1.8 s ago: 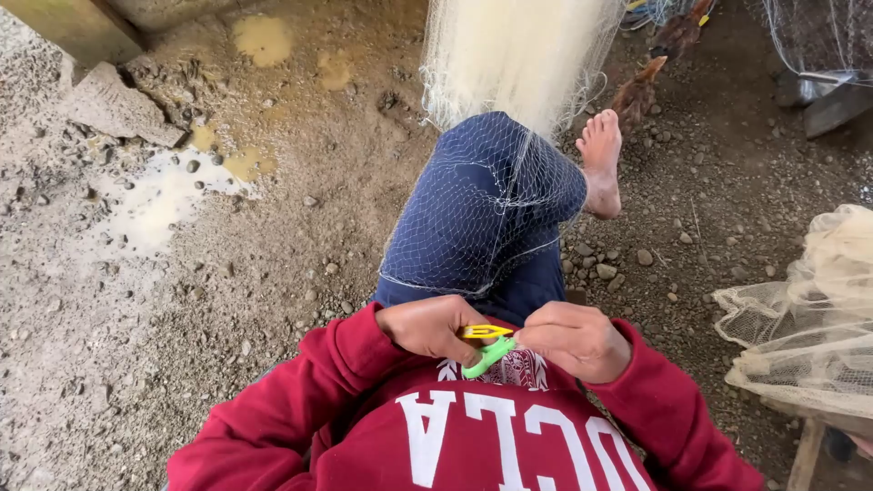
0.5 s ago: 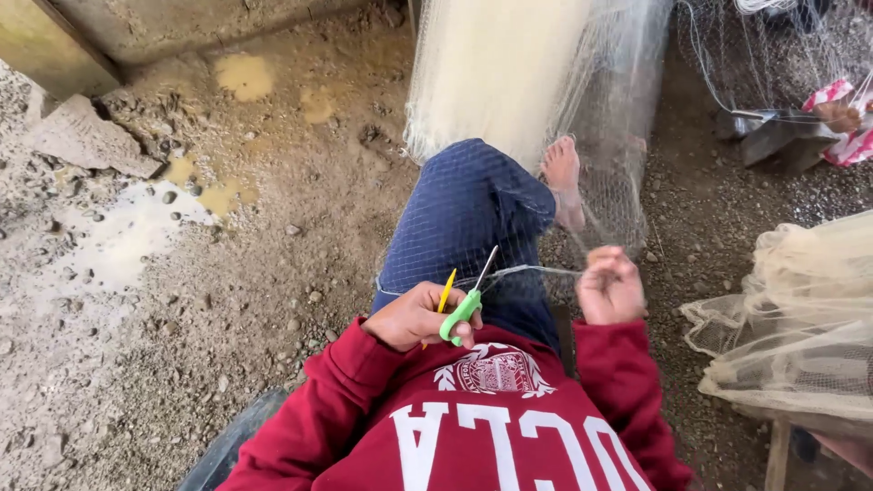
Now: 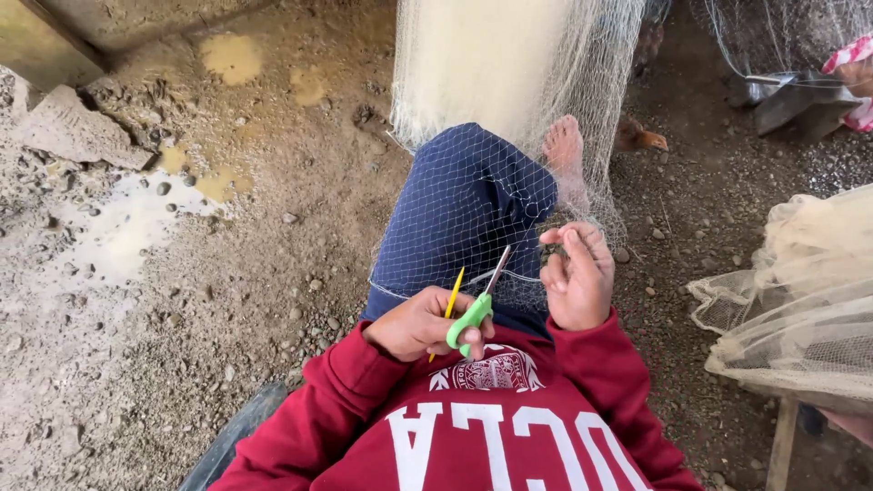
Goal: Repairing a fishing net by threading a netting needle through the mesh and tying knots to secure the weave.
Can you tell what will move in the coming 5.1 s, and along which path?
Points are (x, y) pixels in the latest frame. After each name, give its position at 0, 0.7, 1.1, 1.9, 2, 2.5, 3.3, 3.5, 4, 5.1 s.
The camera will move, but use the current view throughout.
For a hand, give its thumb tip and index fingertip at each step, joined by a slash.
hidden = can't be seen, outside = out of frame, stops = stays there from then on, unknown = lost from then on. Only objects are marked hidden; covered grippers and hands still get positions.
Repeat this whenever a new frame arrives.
green-handled scissors: (480, 306) (528, 270) (528, 269) (532, 268) (531, 268) (529, 274) (489, 313) (490, 310) (477, 266) (475, 262)
yellow netting needle: (447, 312) (497, 300) (496, 301) (499, 300) (498, 302) (495, 303) (459, 317) (460, 318) (450, 292) (448, 290)
left hand: (476, 338)/(483, 335) (522, 270)/(535, 299) (516, 271)/(533, 297) (516, 268)/(533, 299) (516, 269)/(533, 297) (518, 278)/(528, 304) (488, 342)/(487, 348) (492, 347)/(485, 355) (468, 276)/(468, 256) (461, 266)/(464, 255)
right hand: (573, 234)/(566, 233) (562, 242)/(549, 236) (550, 254)/(548, 235) (562, 255)/(547, 248) (560, 257)/(548, 249) (501, 282)/(541, 259) (565, 232)/(563, 228) (567, 238)/(562, 238) (546, 250)/(539, 248) (537, 256)/(534, 250)

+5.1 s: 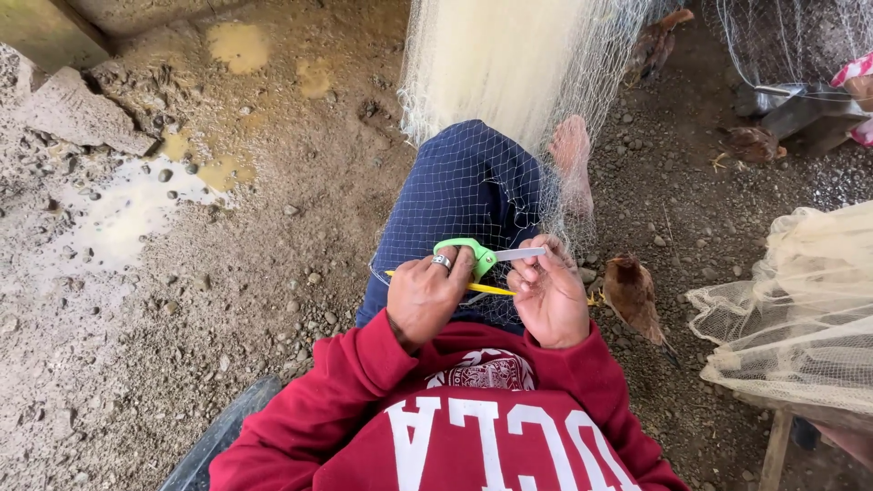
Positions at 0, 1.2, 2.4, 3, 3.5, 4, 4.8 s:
green-handled scissors: (482, 256) (435, 305) (438, 314) stops
yellow netting needle: (453, 284) (426, 332) (476, 182) (486, 191) (491, 200) (553, 293) (566, 375)
left hand: (467, 260)/(470, 249) (425, 316)/(429, 301) (497, 183)/(511, 186) (506, 189)/(518, 196) (512, 203)/(520, 206) (566, 323)/(577, 316) (566, 381)/(600, 382)
right hand: (543, 252)/(540, 246) (548, 215)/(542, 212) (567, 218)/(558, 215) (567, 219)/(560, 216) (563, 220)/(555, 218) (552, 279)/(549, 244) (535, 242)/(534, 233)

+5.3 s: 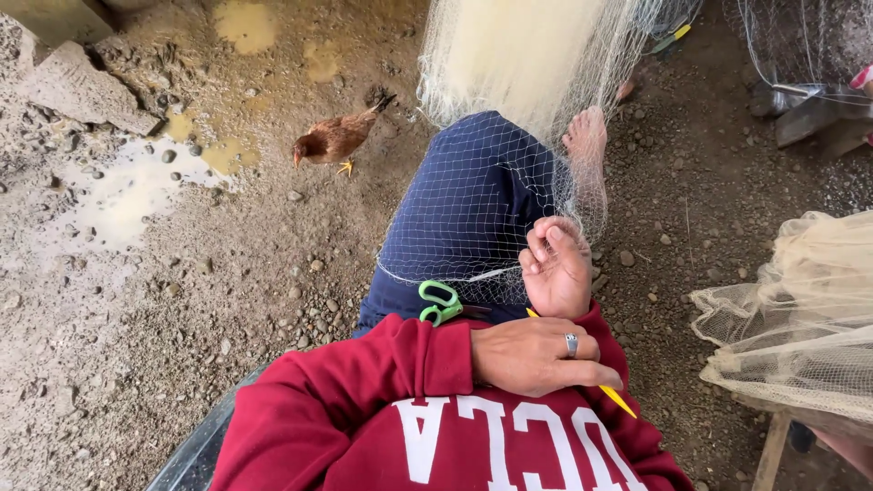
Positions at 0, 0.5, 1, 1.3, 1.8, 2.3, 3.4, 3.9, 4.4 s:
yellow netting needle: (581, 363) (582, 359) (580, 359) (577, 366) (576, 373) (576, 374) (582, 375) (484, 241) (489, 242)
left hand: (581, 378)/(613, 375) (583, 368)/(614, 379) (579, 368)/(613, 377) (578, 378)/(609, 381) (576, 384)/(607, 391) (578, 386)/(606, 391) (579, 388)/(615, 393) (519, 247)/(539, 245) (491, 244)/(512, 233)
right hand: (554, 235)/(550, 227) (573, 219)/(568, 215) (574, 223)/(567, 223) (566, 239)/(561, 236) (555, 251)/(559, 243) (570, 247)/(570, 240) (562, 244)/(569, 242) (566, 238)/(568, 239) (553, 237)/(551, 235)

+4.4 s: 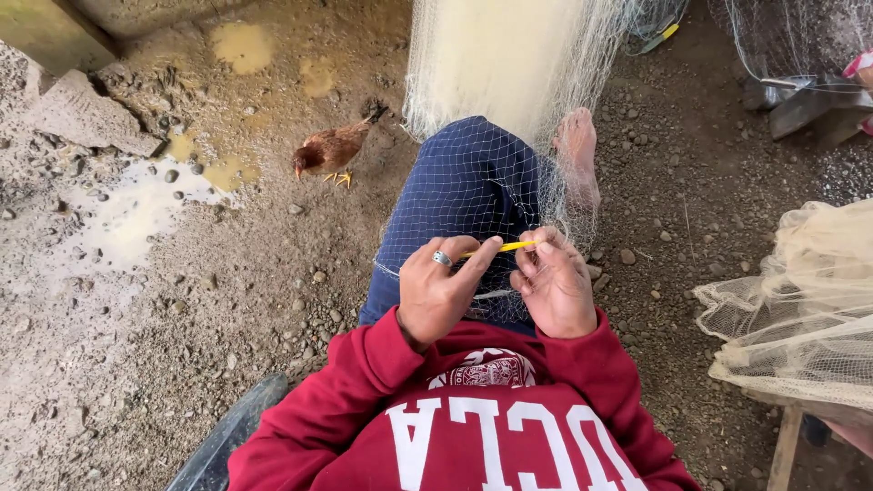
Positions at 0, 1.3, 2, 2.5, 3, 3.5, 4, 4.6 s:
yellow netting needle: (477, 252) (475, 238) (476, 251) (476, 238) (497, 228) (511, 219) (485, 202) (415, 215)
white fine-mesh fishing net: (507, 134) (509, 135) (506, 136) (511, 137) (512, 135) (506, 136) (500, 138) (494, 147)
left hand: (480, 254)/(499, 242) (478, 241)/(507, 227) (476, 257)/(506, 240) (481, 243)/(508, 235) (506, 239)/(523, 228) (521, 232)/(545, 210) (471, 201)/(486, 191) (393, 222)/(419, 203)
right hand: (542, 244)/(540, 242) (538, 237)/(534, 230) (541, 249)/(536, 244) (537, 250)/(533, 243) (542, 241)/(537, 232) (547, 223)/(546, 227) (542, 223)/(537, 222) (562, 243)/(557, 238)

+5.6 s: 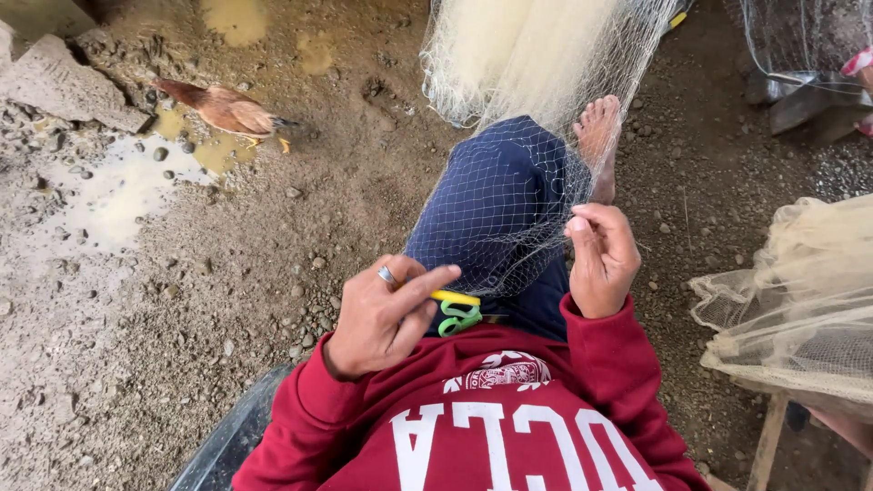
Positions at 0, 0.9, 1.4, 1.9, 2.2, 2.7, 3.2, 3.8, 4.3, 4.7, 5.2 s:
yellow netting needle: (423, 292) (497, 373) (516, 408) (515, 413) (475, 300) (503, 230) (495, 230) (497, 236) (501, 254) (504, 281) (532, 374)
left hand: (429, 301)/(455, 272) (492, 368)/(519, 359) (505, 413)/(536, 408) (513, 419)/(540, 420) (513, 302)/(530, 284) (546, 227)/(546, 230) (533, 227)/(535, 232) (536, 232)/(538, 237) (543, 253)/(546, 256) (552, 271)/(553, 254) (569, 388)/(567, 384)
right hand: (577, 217)/(575, 209) (577, 228)/(570, 216) (569, 236)/(565, 226) (566, 236)/(570, 234) (569, 231)/(569, 228) (561, 228)/(561, 226) (558, 228)/(558, 229) (558, 242)/(557, 242) (573, 258)/(559, 256) (564, 249)/(565, 250) (562, 246)/(565, 243)

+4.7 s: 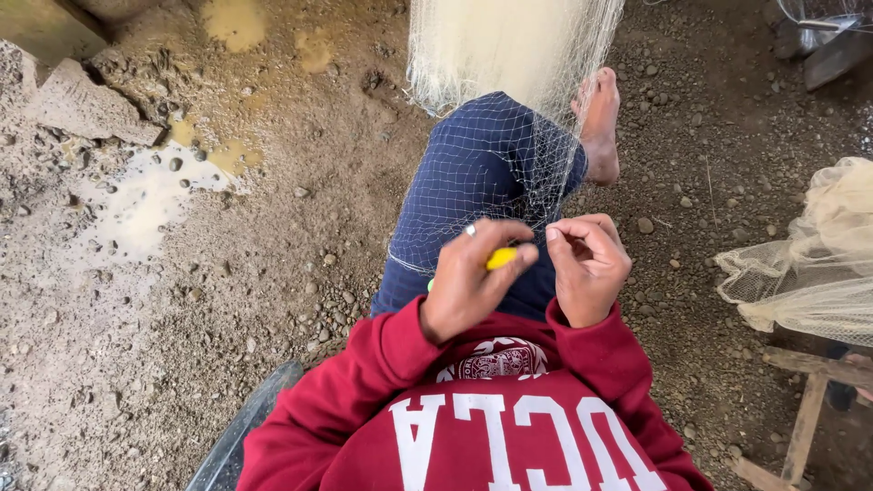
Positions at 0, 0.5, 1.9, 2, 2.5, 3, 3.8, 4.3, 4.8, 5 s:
yellow netting needle: (484, 266) (519, 359) (466, 239) (465, 239) (464, 252) (458, 238) (487, 258) (479, 281) (472, 255) (461, 220)
white fine-mesh fishing net: (507, 116) (501, 118) (497, 125) (495, 125) (489, 123) (493, 120) (492, 117) (481, 117) (460, 107) (453, 103)
left hand: (533, 253)/(534, 235) (556, 371)/(556, 367) (506, 219)/(508, 226) (504, 217)/(506, 224) (494, 234)/(508, 197) (489, 230)/(509, 214) (494, 258)/(506, 224) (492, 242)/(496, 224) (469, 223)/(469, 205) (459, 216)/(457, 195)
right hand: (551, 228)/(551, 229) (549, 225)/(551, 222) (556, 230)/(545, 231) (554, 231)/(543, 231) (551, 230)/(541, 227) (542, 232)/(537, 220) (536, 233)/(532, 218) (509, 232)/(510, 216) (487, 203)/(472, 194) (484, 184)/(463, 183)

